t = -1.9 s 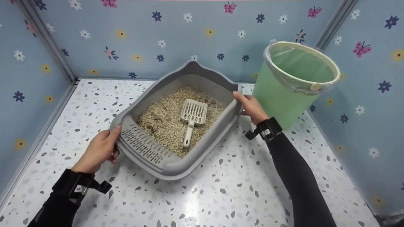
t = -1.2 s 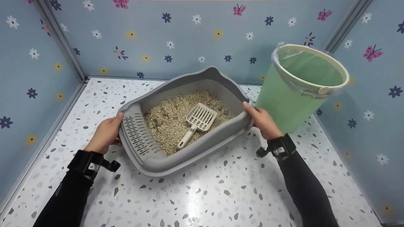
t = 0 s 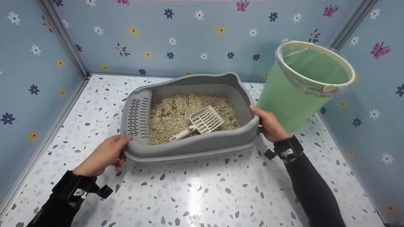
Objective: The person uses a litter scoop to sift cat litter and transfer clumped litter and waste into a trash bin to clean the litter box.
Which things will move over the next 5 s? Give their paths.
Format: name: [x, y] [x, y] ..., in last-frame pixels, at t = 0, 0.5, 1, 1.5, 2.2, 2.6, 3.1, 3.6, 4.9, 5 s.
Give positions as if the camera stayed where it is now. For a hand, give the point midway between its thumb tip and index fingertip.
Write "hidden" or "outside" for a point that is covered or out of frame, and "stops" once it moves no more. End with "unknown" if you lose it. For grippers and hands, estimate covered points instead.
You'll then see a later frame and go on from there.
gray plastic litter box: [191, 119] [189, 121] [188, 122] [188, 122] [189, 122] [190, 121] [192, 120] [196, 122] stops
left hand: [129, 136] [125, 116] [129, 128] [129, 113] [141, 109] [148, 112] [151, 110] [154, 103] [157, 110] [156, 111]
right hand: [243, 109] [242, 126] [243, 118] [242, 119] [243, 125] [240, 113] [237, 113] [237, 125] [200, 85] [191, 90]

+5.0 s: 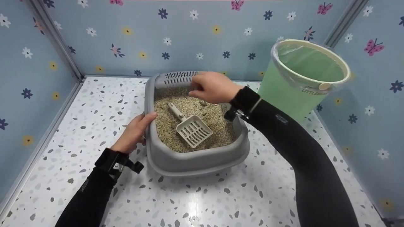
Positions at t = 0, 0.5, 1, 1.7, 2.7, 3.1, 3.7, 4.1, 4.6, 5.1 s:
beige slotted litter scoop: [191, 128] [191, 128] [191, 129] [188, 116] [198, 89] [193, 88] [198, 90] [202, 94] [204, 96] [209, 99]
right hand: [187, 91] [179, 108] [176, 118] [190, 94] [209, 81] [202, 86] [205, 90] [204, 82] [205, 82] [216, 83]

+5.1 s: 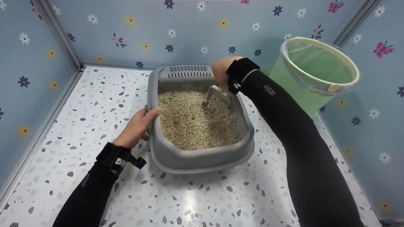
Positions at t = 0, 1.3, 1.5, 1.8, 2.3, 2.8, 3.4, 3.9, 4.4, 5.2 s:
beige slotted litter scoop: [217, 96] [215, 100] [215, 99] [211, 100] [207, 102] [187, 108] [181, 112] [177, 113] [178, 99] [205, 87]
right hand: [222, 79] [216, 85] [217, 85] [216, 87] [211, 96] [190, 104] [185, 110] [186, 108] [193, 99] [213, 97]

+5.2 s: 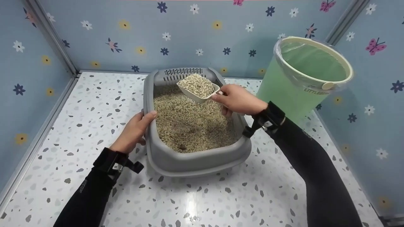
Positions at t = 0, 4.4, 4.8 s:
beige slotted litter scoop: [199, 89] [208, 92] [209, 93]
right hand: [209, 98] [218, 102] unknown

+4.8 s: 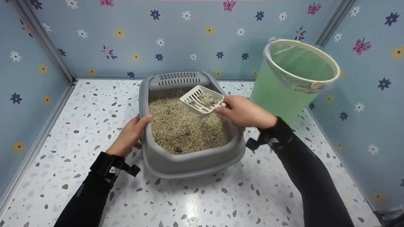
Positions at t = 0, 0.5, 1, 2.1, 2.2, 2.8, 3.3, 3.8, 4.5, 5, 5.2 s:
beige slotted litter scoop: [202, 96] [202, 97] [203, 97] [206, 101] [205, 98] [208, 99] [211, 99] [227, 89] [285, 53] [296, 55] [294, 56]
clumps of soiled litter: [204, 97] [205, 97] [205, 97] [208, 101] [207, 98] [210, 99] [212, 99] [227, 89] [285, 54] [298, 54] [293, 60]

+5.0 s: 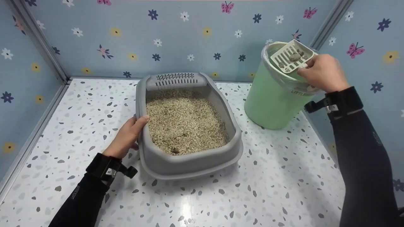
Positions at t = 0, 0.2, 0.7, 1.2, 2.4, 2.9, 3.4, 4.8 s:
beige slotted litter scoop: [293, 57] [291, 58] [289, 58] [295, 52] [214, 119] [213, 126] [205, 128] [173, 133]
right hand: [295, 71] [297, 72] [301, 66] [307, 65] [220, 103] [208, 110] [204, 114] [180, 129]

